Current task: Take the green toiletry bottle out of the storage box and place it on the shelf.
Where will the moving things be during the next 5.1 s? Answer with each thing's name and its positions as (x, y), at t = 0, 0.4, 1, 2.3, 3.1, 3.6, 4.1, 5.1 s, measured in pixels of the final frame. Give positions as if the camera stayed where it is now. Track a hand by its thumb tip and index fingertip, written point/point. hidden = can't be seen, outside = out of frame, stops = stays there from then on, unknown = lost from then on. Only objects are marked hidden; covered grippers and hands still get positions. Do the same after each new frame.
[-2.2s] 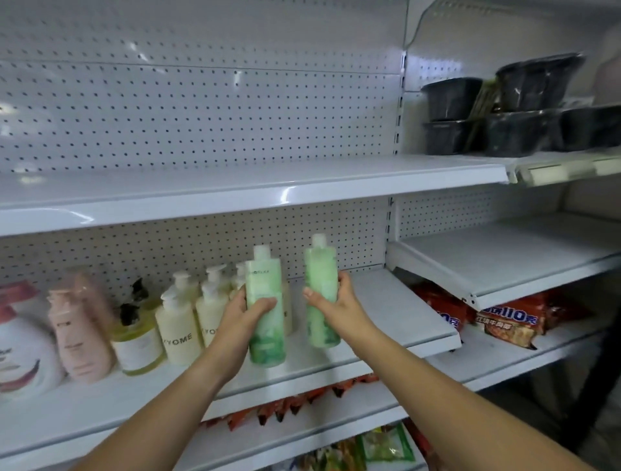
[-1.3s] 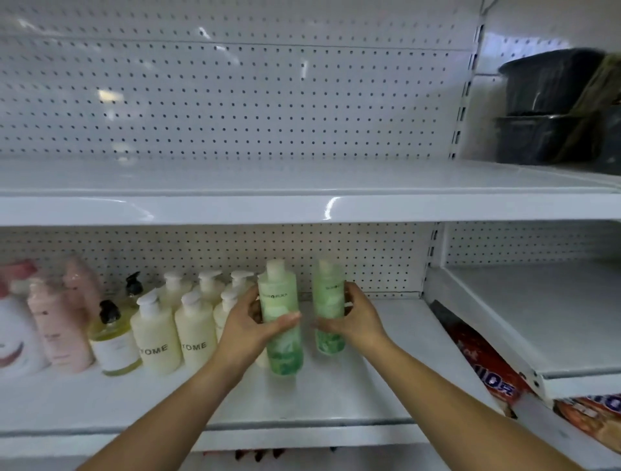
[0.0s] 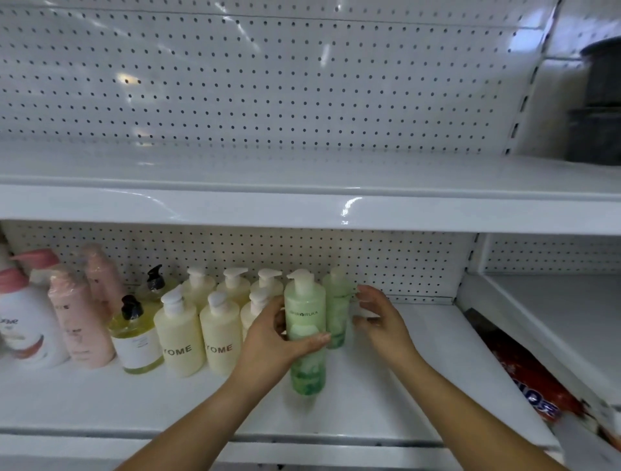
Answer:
green toiletry bottle: (307, 335) (339, 335) (342, 332) (334, 334) (334, 334) hidden hidden hidden
left hand: (327, 341)/(307, 305) (367, 342)/(340, 308) (329, 309)/(319, 276) (303, 327)/(304, 291) outside unknown
right hand: (355, 321)/(356, 290) (331, 385)/(347, 319) (326, 361)/(343, 320) (336, 346)/(366, 310) outside/(59, 409) outside unknown

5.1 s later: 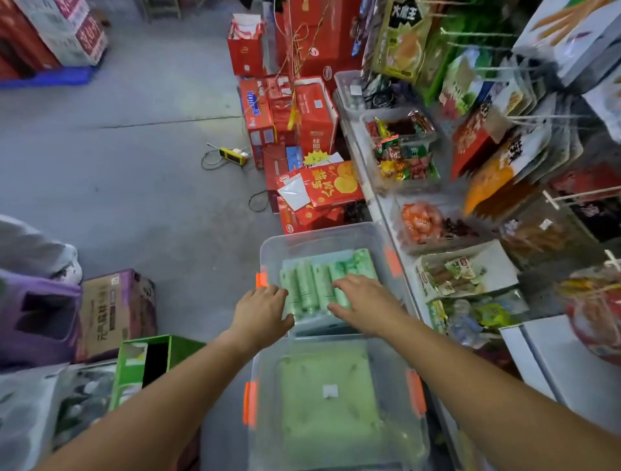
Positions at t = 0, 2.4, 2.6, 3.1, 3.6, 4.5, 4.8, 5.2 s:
green toiletry bottle: (290, 292) (285, 290) (296, 295) (318, 256) (342, 207) (537, 203) outside hidden
green toiletry bottle: (324, 287) (324, 287) (332, 285) (371, 258) (433, 205) outside hidden hidden
left hand: (292, 313)/(284, 295) (302, 296)/(298, 300) (292, 292)/(307, 289) (323, 262)/(319, 243) (347, 198)/(347, 175) outside unknown
right hand: (327, 301)/(335, 283) (319, 289)/(314, 286) (346, 286)/(329, 271) (364, 277)/(373, 250) (424, 225)/(430, 198) outside unknown

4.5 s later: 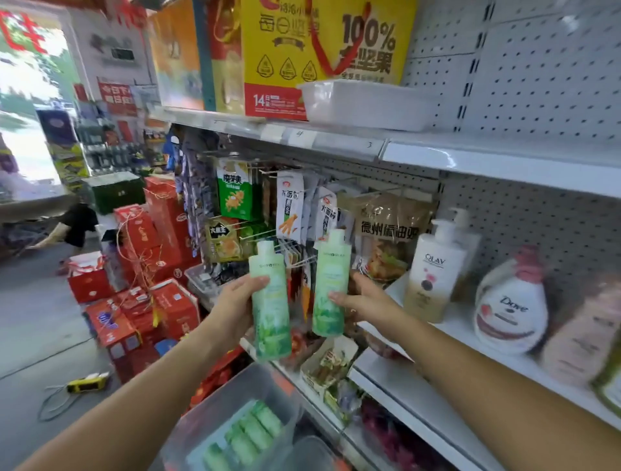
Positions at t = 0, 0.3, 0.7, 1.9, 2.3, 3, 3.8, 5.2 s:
green toiletry bottle: (270, 303) (355, 313) (582, 378) outside hidden outside hidden outside
green toiletry bottle: (331, 285) (413, 305) outside hidden hidden outside hidden outside
left hand: (273, 284)/(276, 281) (361, 286)/(363, 288) outside/(575, 335) unknown
right hand: (326, 294)/(331, 274) (414, 317)/(416, 290) outside unknown

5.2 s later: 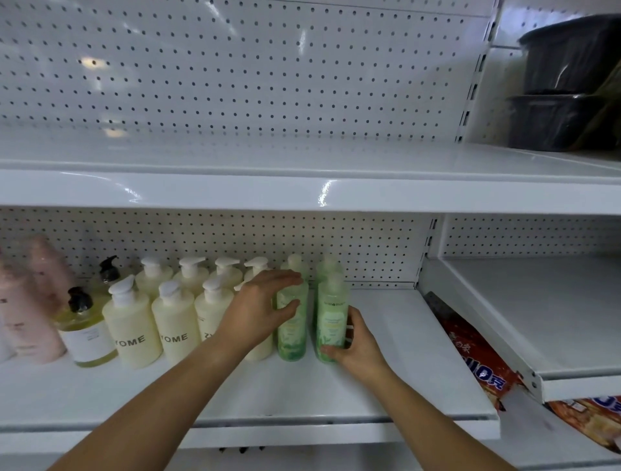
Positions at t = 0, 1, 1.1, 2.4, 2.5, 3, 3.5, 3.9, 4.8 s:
right hand: (322, 348)/(334, 310) (318, 354)/(331, 323) (319, 352)/(345, 313) outside outside outside outside outside outside

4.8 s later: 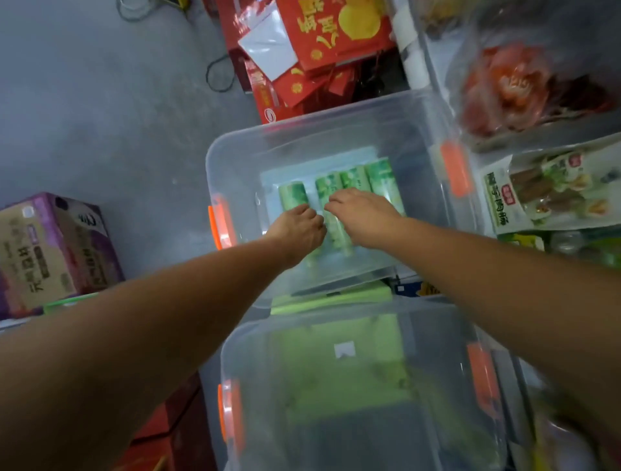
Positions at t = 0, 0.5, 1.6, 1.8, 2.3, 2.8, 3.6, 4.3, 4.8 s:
green toiletry bottle: (298, 214) (295, 215) (323, 147) outside hidden hidden hidden hidden hidden
green toiletry bottle: (335, 212) (331, 214) (498, 129) outside hidden hidden hidden hidden hidden
left hand: (299, 237)/(310, 235) (301, 232)/(306, 227) (382, 173)/(338, 91) unknown
right hand: (352, 223)/(332, 208) (339, 222)/(337, 226) (466, 186)/(489, 93) outside unknown

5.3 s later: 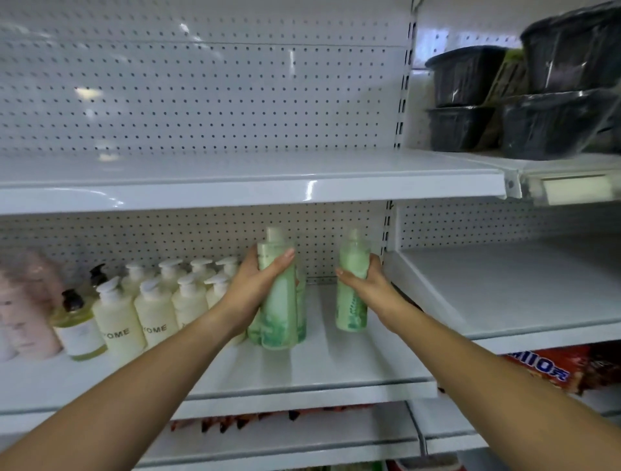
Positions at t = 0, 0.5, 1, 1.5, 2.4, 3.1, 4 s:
green toiletry bottle: (278, 289) (290, 284) (284, 283) (278, 284) (325, 284) (324, 298) (322, 301)
green toiletry bottle: (353, 282) (339, 277) (321, 274) (316, 275) hidden (312, 261) (312, 261)
left hand: (294, 252)/(286, 248) (303, 257)/(290, 241) (295, 266)/(280, 245) (288, 273)/(275, 250) (344, 265)/(322, 245) (296, 283)/(299, 269) (291, 274)/(298, 270)
right hand: (336, 271)/(352, 257) (325, 279)/(337, 262) (301, 277)/(318, 262) (300, 281)/(316, 262) (315, 318)/(331, 273) (314, 325)/(327, 291) (315, 328)/(322, 304)

